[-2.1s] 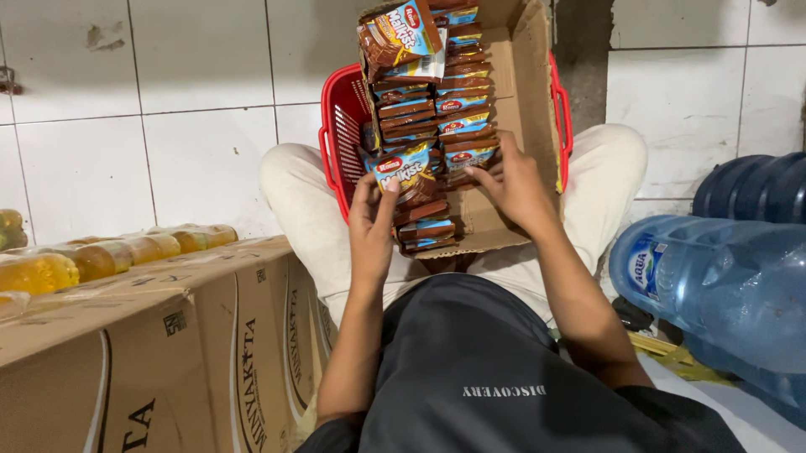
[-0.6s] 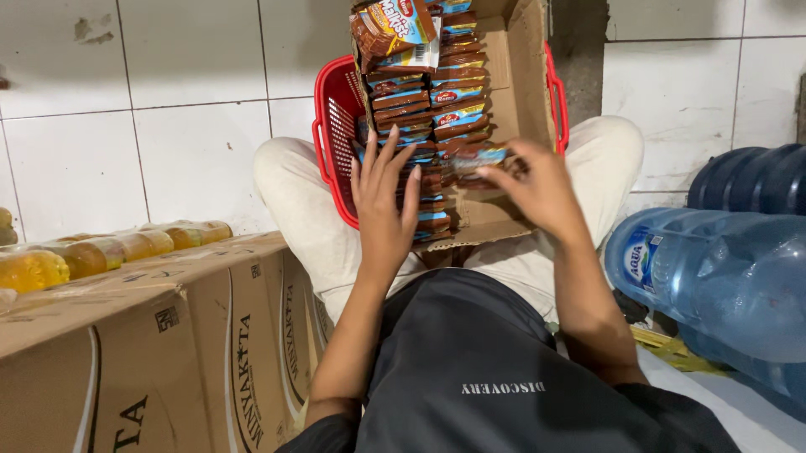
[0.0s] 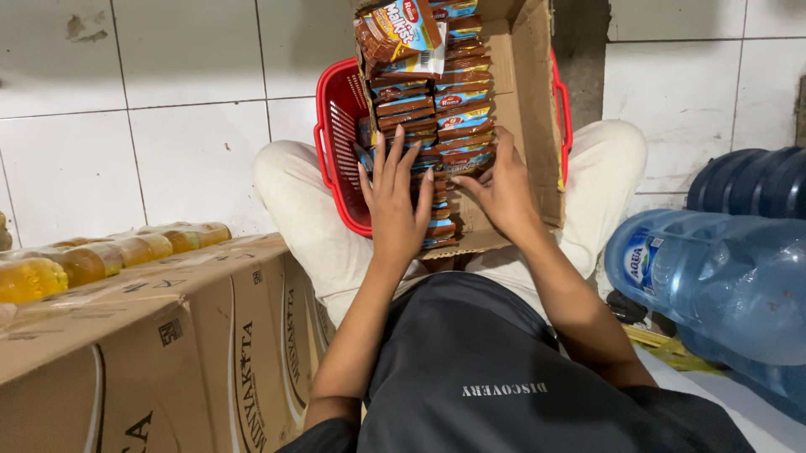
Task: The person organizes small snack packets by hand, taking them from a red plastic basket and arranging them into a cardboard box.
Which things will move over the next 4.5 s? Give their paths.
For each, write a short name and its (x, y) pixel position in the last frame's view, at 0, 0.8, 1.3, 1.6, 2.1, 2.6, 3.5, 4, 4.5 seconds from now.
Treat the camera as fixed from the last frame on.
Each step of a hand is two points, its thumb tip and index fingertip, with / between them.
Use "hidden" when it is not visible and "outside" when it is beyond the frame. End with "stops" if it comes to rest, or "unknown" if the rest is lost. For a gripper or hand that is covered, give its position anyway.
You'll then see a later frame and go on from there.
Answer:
left hand: (429, 175)/(416, 146) (426, 174)/(413, 146) (451, 188)/(431, 136) (447, 162)/(466, 105) (435, 167)/(453, 104) (436, 170)/(451, 105) (432, 173)/(452, 106) (437, 169)/(453, 101) (429, 171)/(445, 104)
right hand: (457, 179)/(496, 124) (450, 184)/(493, 81) (454, 179)/(500, 86) (467, 173)/(502, 84) (495, 112)/(483, 108) (504, 57)/(467, 75) (521, 14)/(482, 19) (511, 82)/(481, 87) (491, 99)/(477, 98)

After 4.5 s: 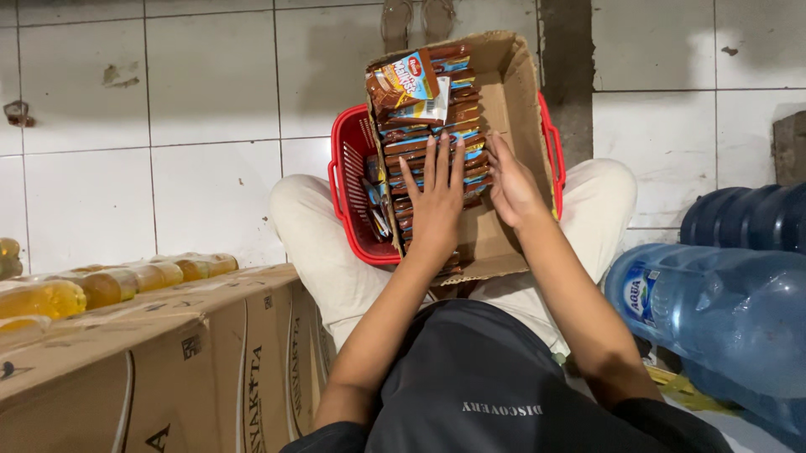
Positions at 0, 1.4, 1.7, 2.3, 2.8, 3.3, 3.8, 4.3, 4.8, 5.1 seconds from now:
brown and blue Malkist packet: (402, 82) (539, 179) (560, 197) (495, 239) (505, 232) (497, 212) (489, 204) (483, 199) (483, 191) (483, 191)
brown and blue Malkist packet: (426, 104) (521, 152) (542, 163) (528, 218) (485, 200) (393, 209) (398, 215) (409, 217) (481, 243) (516, 199)
left hand: (440, 201)/(457, 140) (448, 200)/(462, 142) (461, 205)/(466, 141) (472, 222)/(487, 207) (487, 233)/(476, 195) (382, 218)/(382, 207) (386, 225)/(386, 213) (396, 226)/(397, 215) (451, 251)/(461, 233) (446, 234)/(440, 196)
right hand: (498, 137)/(484, 135) (548, 180)/(534, 165) (565, 201)/(551, 180) (528, 258)/(502, 233) (509, 248)/(525, 203) (506, 219)/(510, 204) (480, 219)/(515, 179) (475, 212)/(497, 187) (530, 203)/(496, 202) (535, 211)/(545, 167)

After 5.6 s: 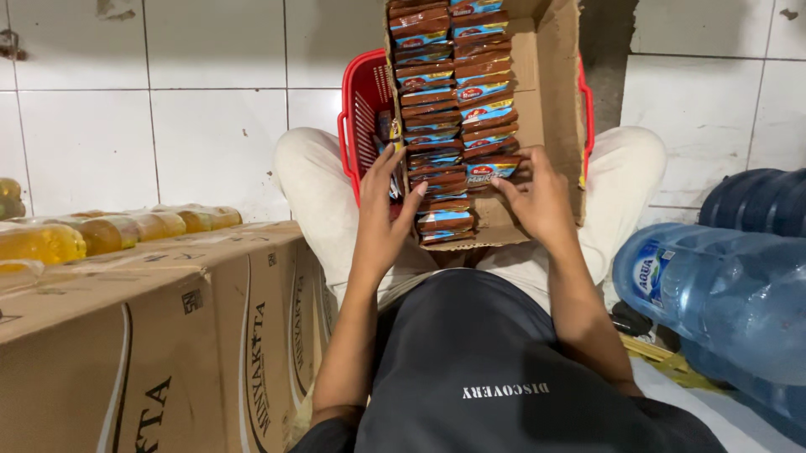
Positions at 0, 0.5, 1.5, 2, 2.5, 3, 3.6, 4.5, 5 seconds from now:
open cardboard box: (489, 116) (489, 116) (489, 116) (489, 116) (475, 114) (529, 111) (575, 113) (566, 101) (566, 101)
brown and blue Malkist packet: (492, 171) (481, 177) (563, 162) stops
left hand: (422, 186)/(398, 147) (412, 193)/(388, 154) (284, 223)/(243, 188) (308, 207)/(268, 170) (401, 177)/(378, 143) (440, 170)/(432, 134) (432, 181)/(429, 149) (373, 151)/(354, 117) (369, 151)/(355, 121)
right hand: (496, 178)/(519, 156) (483, 187)/(507, 147) (345, 224)/(331, 156) (361, 206)/(361, 134) (540, 140)/(594, 90) (618, 152)/(631, 130) (555, 141)/(570, 115) (408, 109)/(455, 82) (396, 119)/(433, 103)

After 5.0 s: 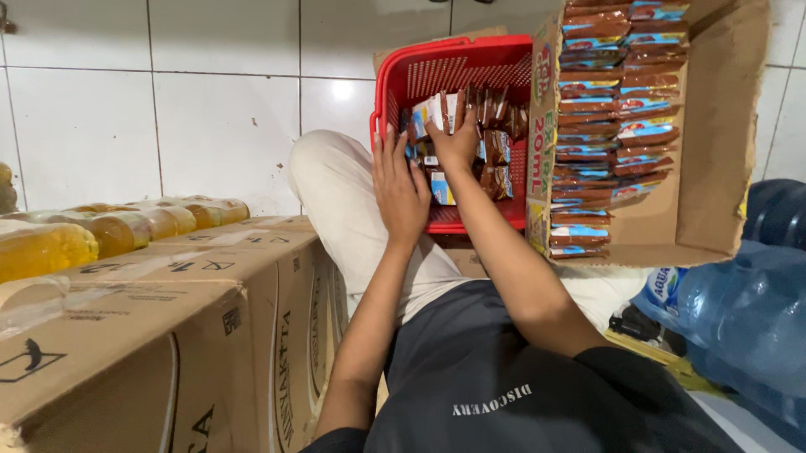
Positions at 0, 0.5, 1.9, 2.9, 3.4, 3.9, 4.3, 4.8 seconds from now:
open cardboard box: (645, 132) (645, 132) (645, 132) (645, 132) (645, 132) (637, 139) (635, 140) (597, 130)
bunch of Malkist packets: (435, 115) (440, 132) (426, 103) (477, 201) (494, 204) (545, 192) (558, 192) (523, 186)
dark brown Malkist packet: hidden hidden (458, 110) (540, 201) (679, 199) (694, 213) (685, 213) (654, 206)
left hand: (412, 164)/(401, 133) (417, 165)/(406, 138) (409, 168)/(406, 147) (470, 200)/(461, 173) (490, 203)/(487, 180) (551, 196)/(523, 164) (568, 188)/(543, 168) (530, 185)/(500, 178)
right hand: (428, 125)/(466, 110) (435, 147)/(474, 125) (426, 110)/(447, 104) (515, 253)/(539, 197) (680, 206)/(721, 183) (698, 206)/(722, 199) (694, 205)/(710, 193) (666, 196)/(682, 176)

